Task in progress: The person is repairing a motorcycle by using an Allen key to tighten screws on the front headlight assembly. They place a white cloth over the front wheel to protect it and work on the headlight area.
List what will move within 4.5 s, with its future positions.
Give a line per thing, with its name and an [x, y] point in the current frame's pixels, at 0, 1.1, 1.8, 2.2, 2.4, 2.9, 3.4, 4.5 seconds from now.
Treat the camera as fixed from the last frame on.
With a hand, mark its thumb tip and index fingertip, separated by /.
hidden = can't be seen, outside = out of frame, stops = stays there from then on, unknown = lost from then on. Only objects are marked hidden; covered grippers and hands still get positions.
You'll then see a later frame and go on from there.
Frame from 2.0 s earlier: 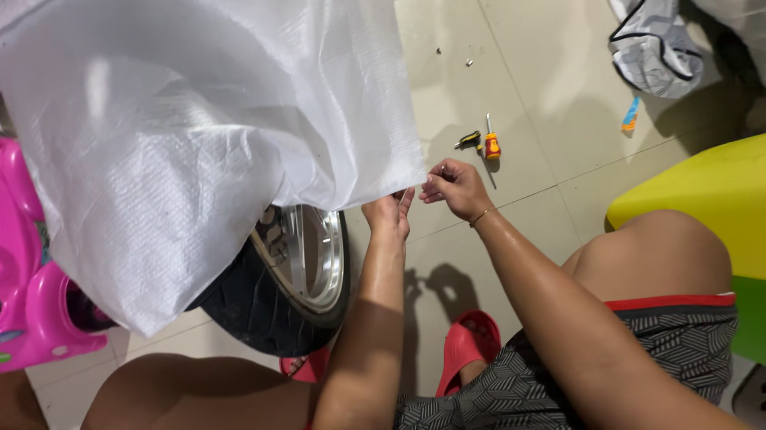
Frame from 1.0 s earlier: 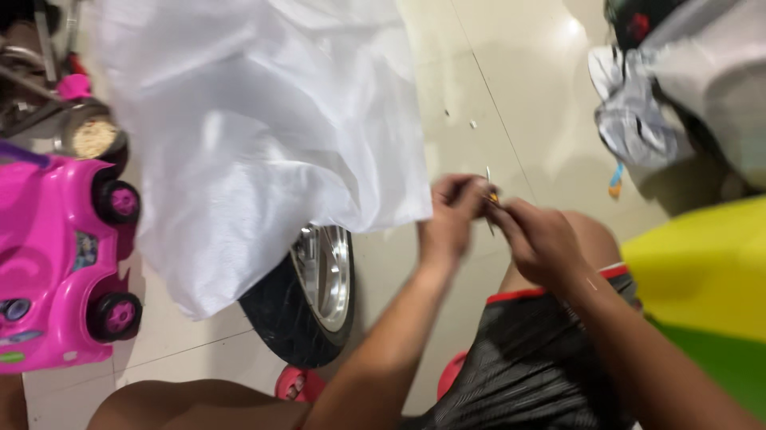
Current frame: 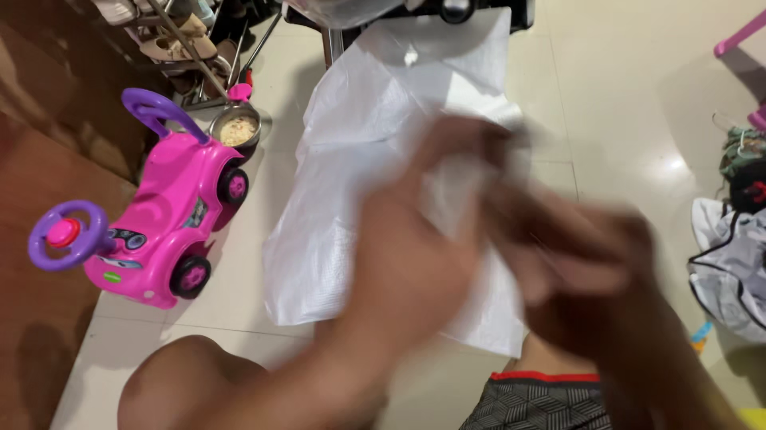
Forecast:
silver L-shaped Allen key: hidden [357, 73] [346, 55] [343, 59] [329, 59] [332, 58] [335, 58] hidden
left hand: [479, 185]/[490, 157] [353, 34]/[369, 34] [328, 10]/[355, 16] [323, 23]/[347, 9] [300, 24]/[333, 28] [267, 32]/[310, 84] [229, 2]/[294, 83] [260, 9]/[294, 104]
right hand: [481, 210]/[478, 206] [356, 95]/[361, 128] [339, 73]/[349, 96] [335, 74]/[340, 87] [325, 71]/[337, 99] [340, 78]/[349, 119] [330, 75]/[340, 107] [326, 66]/[334, 78]

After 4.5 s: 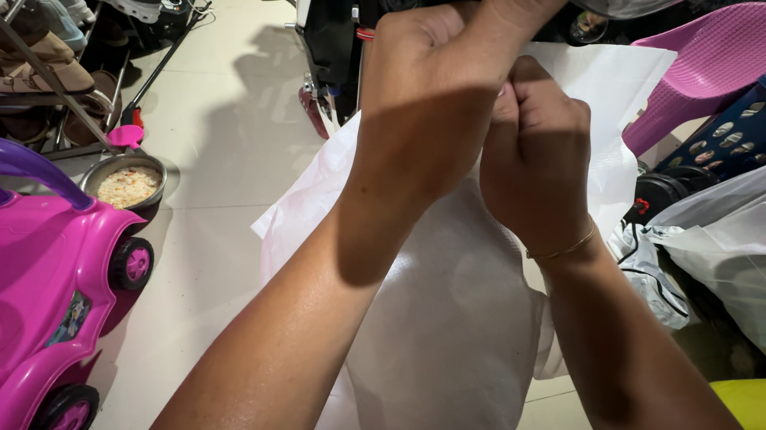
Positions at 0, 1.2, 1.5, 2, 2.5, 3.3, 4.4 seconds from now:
silver L-shaped Allen key: hidden hidden hidden hidden hidden [500, 52] [503, 21]
left hand: outside/[486, 118] outside/[488, 105] outside/[497, 101] outside/[516, 72] outside/[503, 98] [495, 34]/[505, 33] [502, 29]/[498, 40]
right hand: [502, 77]/[482, 94] [473, 75]/[478, 101] [486, 67]/[485, 90] [498, 60]/[486, 81] [497, 59]/[487, 82] [476, 83]/[467, 87] [476, 78]/[479, 100]

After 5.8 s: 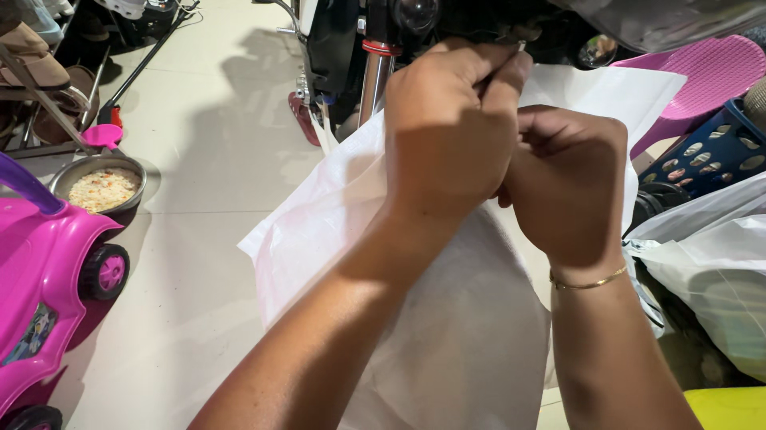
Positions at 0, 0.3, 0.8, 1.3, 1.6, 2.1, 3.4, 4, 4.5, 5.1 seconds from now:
left hand: [522, 56]/[517, 44] [521, 57]/[515, 48] [525, 54]/[512, 58] [536, 46]/[512, 47] [514, 55]/[519, 62] [521, 43]/[513, 48] [525, 39]/[528, 48] [529, 45]/[517, 54] [517, 77]/[518, 72] [527, 51]/[514, 60]
right hand: [491, 140]/[481, 137] [490, 128]/[478, 149] [487, 124]/[474, 137] [509, 124]/[482, 122] [516, 112]/[497, 117] [480, 134]/[467, 160] [515, 130]/[497, 139] [499, 142]/[496, 152] [511, 134]/[486, 144] [511, 139]/[495, 147]

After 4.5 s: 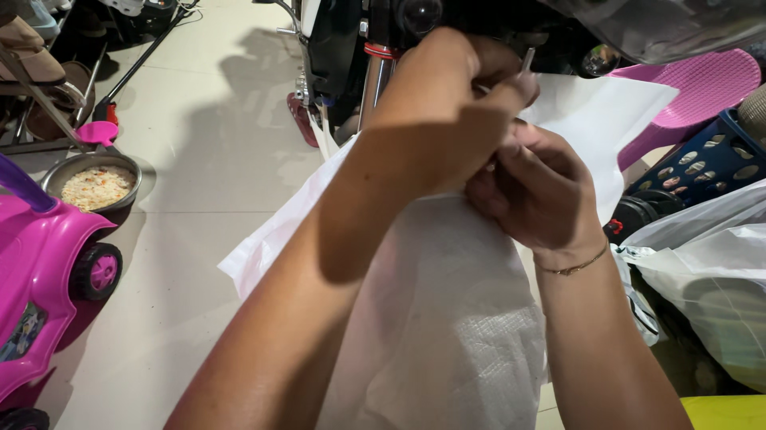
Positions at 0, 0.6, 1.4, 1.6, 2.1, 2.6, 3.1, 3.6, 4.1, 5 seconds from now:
silver L-shaped Allen key: [525, 64] [532, 52] [526, 57] [531, 59] hidden hidden hidden hidden hidden [539, 151]
left hand: [525, 79]/[526, 73] [536, 53]/[523, 62] [532, 64]/[507, 85] [539, 63]/[510, 82] [540, 57]/[526, 64] [543, 55]/[517, 70] [528, 57]/[528, 78] [528, 54]/[516, 77] [543, 50]/[531, 71] [536, 116]/[546, 135]
right hand: [517, 136]/[491, 146] [518, 142]/[500, 149] [486, 135]/[510, 158] [481, 142]/[495, 161] [495, 134]/[506, 124] [525, 135]/[506, 142] [508, 136]/[484, 142] [499, 152]/[487, 154] [517, 149]/[493, 161] [502, 252]/[502, 251]

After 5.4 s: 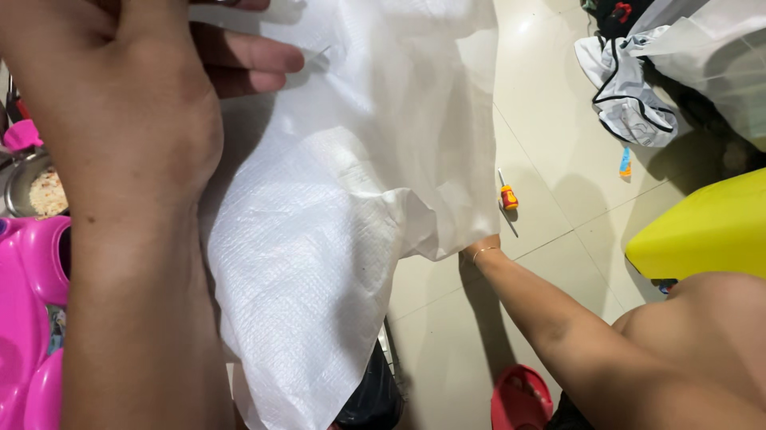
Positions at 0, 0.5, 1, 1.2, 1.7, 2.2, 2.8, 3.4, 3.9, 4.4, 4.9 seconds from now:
silver L-shaped Allen key: [209, 33] [210, 53] outside outside outside outside outside outside outside outside outside
black and yellow T-handle hex key: hidden hidden outside [331, 61] [30, 65] outside outside outside outside hidden outside
left hand: outside outside/[191, 0] outside outside outside/[52, 19] outside outside [139, 27]/[141, 11] [131, 23]/outside [114, 29]/outside [146, 35]/[176, 3]
right hand: [440, 208]/[441, 206] [394, 186]/[393, 181] [366, 128]/[362, 109] [312, 98]/[296, 54] [45, 75]/outside outside outside outside outside outside outside

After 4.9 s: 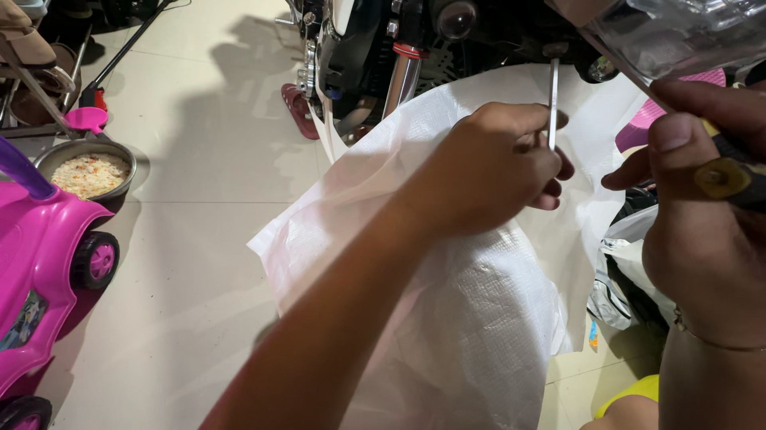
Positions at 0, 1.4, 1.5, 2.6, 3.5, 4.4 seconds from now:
silver L-shaped Allen key: [552, 113] [541, 109] [539, 107] [536, 88] [556, 102] [546, 81]
black and yellow T-handle hex key: [704, 129] [721, 147] [718, 144] [713, 143] [723, 138] [744, 125]
left hand: [553, 157]/[558, 147] [539, 152]/[535, 120] [537, 150]/[533, 119] [516, 153]/[501, 92] [585, 137]/[582, 117] [538, 146]/[532, 93]
right hand: [681, 133]/[670, 108] [685, 107]/[680, 90] [681, 103]/[681, 86] [672, 122]/[670, 102] [686, 122]/[679, 112] [721, 126]/[688, 101]

